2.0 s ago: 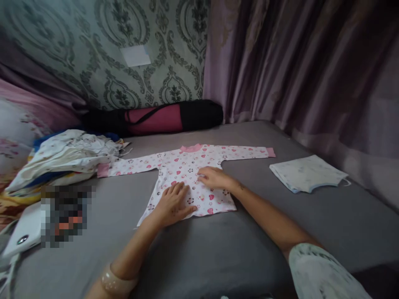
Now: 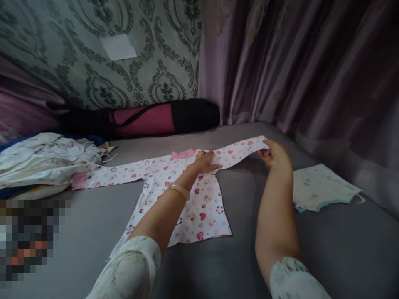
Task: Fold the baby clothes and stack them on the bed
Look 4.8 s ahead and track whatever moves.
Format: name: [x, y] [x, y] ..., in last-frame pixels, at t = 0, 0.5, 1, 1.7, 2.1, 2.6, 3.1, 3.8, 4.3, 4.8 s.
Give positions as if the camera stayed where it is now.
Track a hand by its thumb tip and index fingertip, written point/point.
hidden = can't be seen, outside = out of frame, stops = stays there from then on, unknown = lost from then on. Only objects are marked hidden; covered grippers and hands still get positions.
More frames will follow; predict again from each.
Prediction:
white baby shirt with pink hearts and cuffs: [190, 195] [191, 195] [184, 194] [182, 195] [184, 195] [183, 194] [182, 194] [173, 196] [169, 196] [164, 196]
left hand: [222, 167]/[217, 156] [222, 168]/[217, 155] [183, 151]/[184, 152] [170, 159]/[164, 147] [159, 159]/[160, 155] [162, 163]/[162, 157] [161, 164]/[162, 161] [157, 166]/[161, 162] [156, 168]/[162, 164] unknown
right hand: [262, 142]/[264, 142] [224, 132]/[225, 131] [207, 137]/[203, 141] [230, 133]/[214, 137] [224, 138]/[214, 143] [198, 161]/[203, 151] [198, 161]/[204, 152] [186, 164]/[192, 154] unknown

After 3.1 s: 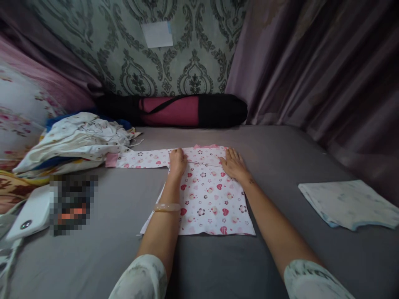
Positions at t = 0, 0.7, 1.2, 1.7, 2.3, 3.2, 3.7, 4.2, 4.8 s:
white baby shirt with pink hearts and cuffs: [208, 188] [199, 188] [197, 187] [195, 187] stops
right hand: [221, 158]/[227, 150] [209, 159]/[214, 150] unknown

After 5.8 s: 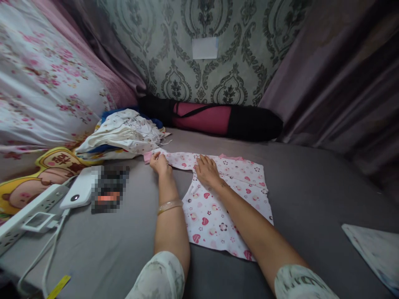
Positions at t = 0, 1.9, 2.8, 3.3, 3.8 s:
white baby shirt with pink hearts and cuffs: [219, 203] [228, 201] [225, 200] stops
left hand: [164, 154]/[160, 150] [236, 182]/[237, 187] [200, 162]/[205, 159] unknown
right hand: [196, 165]/[196, 158] [248, 156]/[234, 161] [248, 162]/[247, 161] [254, 170]/[253, 169] [258, 171]/[258, 169]

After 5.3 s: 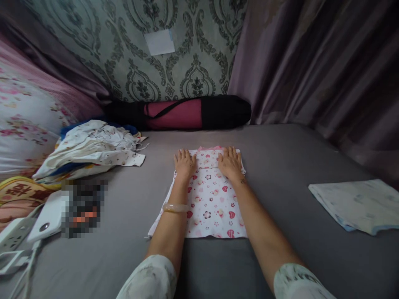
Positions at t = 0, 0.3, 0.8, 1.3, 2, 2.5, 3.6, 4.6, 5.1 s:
left hand: [195, 155]/[187, 151] [193, 156]/[186, 151] [184, 155]/[181, 151] [181, 156]/[182, 150] [205, 157]/[202, 150] [199, 157]/[194, 151] [204, 237]/[209, 214] [155, 233]/[171, 228] [161, 208]/[163, 204]
right hand: [220, 155]/[226, 148] [223, 157]/[228, 150] [225, 156]/[230, 150] [225, 155]/[230, 149] [214, 156]/[216, 148] [220, 156]/[224, 149] [217, 248]/[205, 223] [264, 240]/[245, 235] [258, 213]/[252, 211]

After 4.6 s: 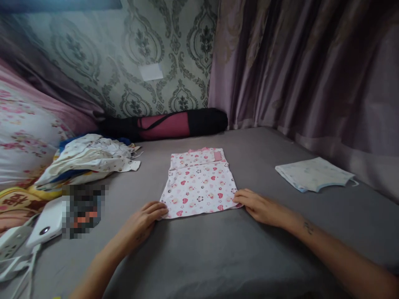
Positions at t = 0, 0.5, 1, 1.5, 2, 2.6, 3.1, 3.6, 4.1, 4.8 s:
white baby shirt with pink hearts and cuffs: [199, 180] [199, 175] [196, 166] [194, 162] [196, 162] [197, 160] [197, 161] [197, 161] [197, 160] [202, 161]
left hand: [156, 217]/[170, 212] [161, 193]/[162, 192] [164, 161]/[165, 164] [166, 154]/[167, 155] [169, 153]/[168, 157] [173, 166]/[167, 173] [175, 175]/[172, 175] [170, 174]/[167, 177] [160, 175]/[164, 174] [189, 161]/[191, 157]
right hand: [244, 204]/[231, 205] [238, 185]/[234, 186] [226, 155]/[224, 155] [219, 148]/[221, 150] [219, 148]/[222, 151] [227, 157]/[228, 164] [225, 166]/[226, 167] [228, 166]/[229, 169] [228, 165]/[230, 167] [220, 150]/[222, 152]

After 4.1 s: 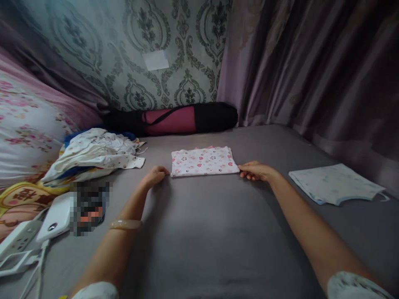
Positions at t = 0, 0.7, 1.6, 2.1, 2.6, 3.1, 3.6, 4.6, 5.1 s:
left hand: [165, 176]/[169, 175] [194, 161]/[197, 157] [202, 158]/[197, 153] [201, 159]/[197, 153] [202, 157]/[199, 152] [202, 157]/[200, 151] [196, 156]/[192, 152] [185, 157]/[178, 153] [194, 158]/[186, 153]
right hand: [236, 168]/[238, 171] [228, 151]/[230, 153] [230, 150]/[231, 152] [203, 159]/[200, 153] [204, 157]/[202, 151] [207, 156]/[206, 149] [213, 153]/[213, 147] [222, 153]/[225, 148] [210, 155]/[214, 148]

